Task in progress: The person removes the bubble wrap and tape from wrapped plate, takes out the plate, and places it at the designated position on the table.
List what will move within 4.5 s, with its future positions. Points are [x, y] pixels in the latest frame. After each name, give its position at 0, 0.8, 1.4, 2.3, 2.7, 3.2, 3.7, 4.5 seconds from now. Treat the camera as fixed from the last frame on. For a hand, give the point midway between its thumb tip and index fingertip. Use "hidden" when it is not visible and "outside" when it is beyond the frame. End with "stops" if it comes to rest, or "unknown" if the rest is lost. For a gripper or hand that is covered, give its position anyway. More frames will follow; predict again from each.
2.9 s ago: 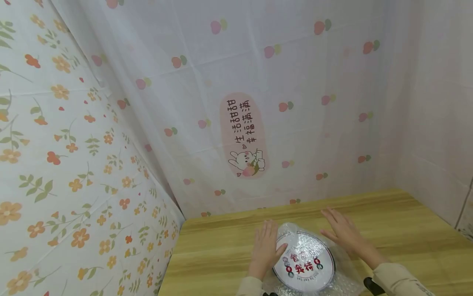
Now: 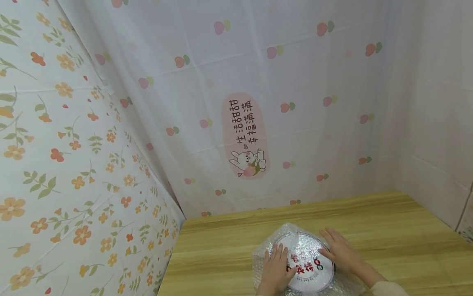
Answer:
right hand: [322, 242] [320, 245] [319, 249] [318, 257] [321, 262] [323, 271] [322, 274] [319, 274]

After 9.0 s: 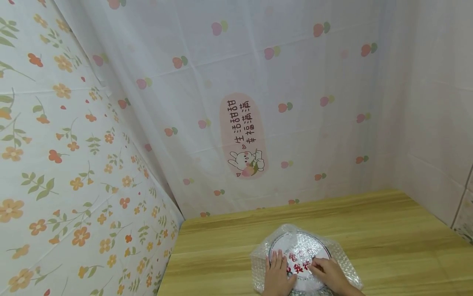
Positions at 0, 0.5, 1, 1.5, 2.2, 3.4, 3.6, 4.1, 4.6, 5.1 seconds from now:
clear tape strip: [307, 265] [308, 265] [308, 265] [310, 265] [310, 266] [316, 268] [317, 268] [319, 270] [322, 272] [324, 274]
right hand: [315, 272] [316, 272] [317, 272] [315, 273] [318, 274] [322, 275] [322, 275] [325, 277] [328, 279] [331, 283]

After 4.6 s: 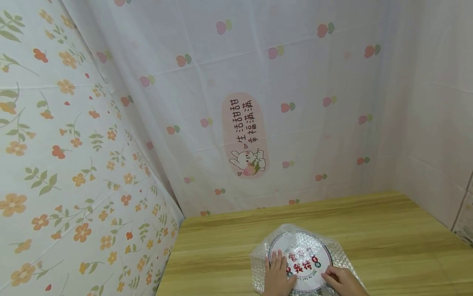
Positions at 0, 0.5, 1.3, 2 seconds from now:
clear tape strip: [321, 272] [324, 274] [329, 278] [334, 282]
right hand: [328, 279] [331, 283] [336, 287] [341, 292]

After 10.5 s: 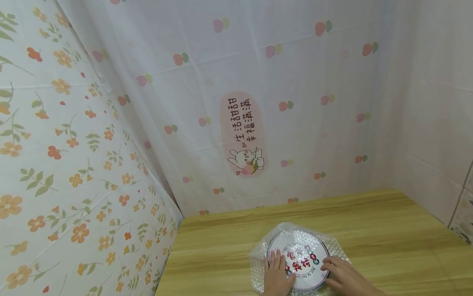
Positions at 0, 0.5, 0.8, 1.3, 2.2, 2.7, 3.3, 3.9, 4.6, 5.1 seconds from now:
right hand: [327, 278] [323, 277] [323, 276] [318, 275] [313, 274] [309, 272] [307, 268] [307, 269] [305, 269] [303, 271]

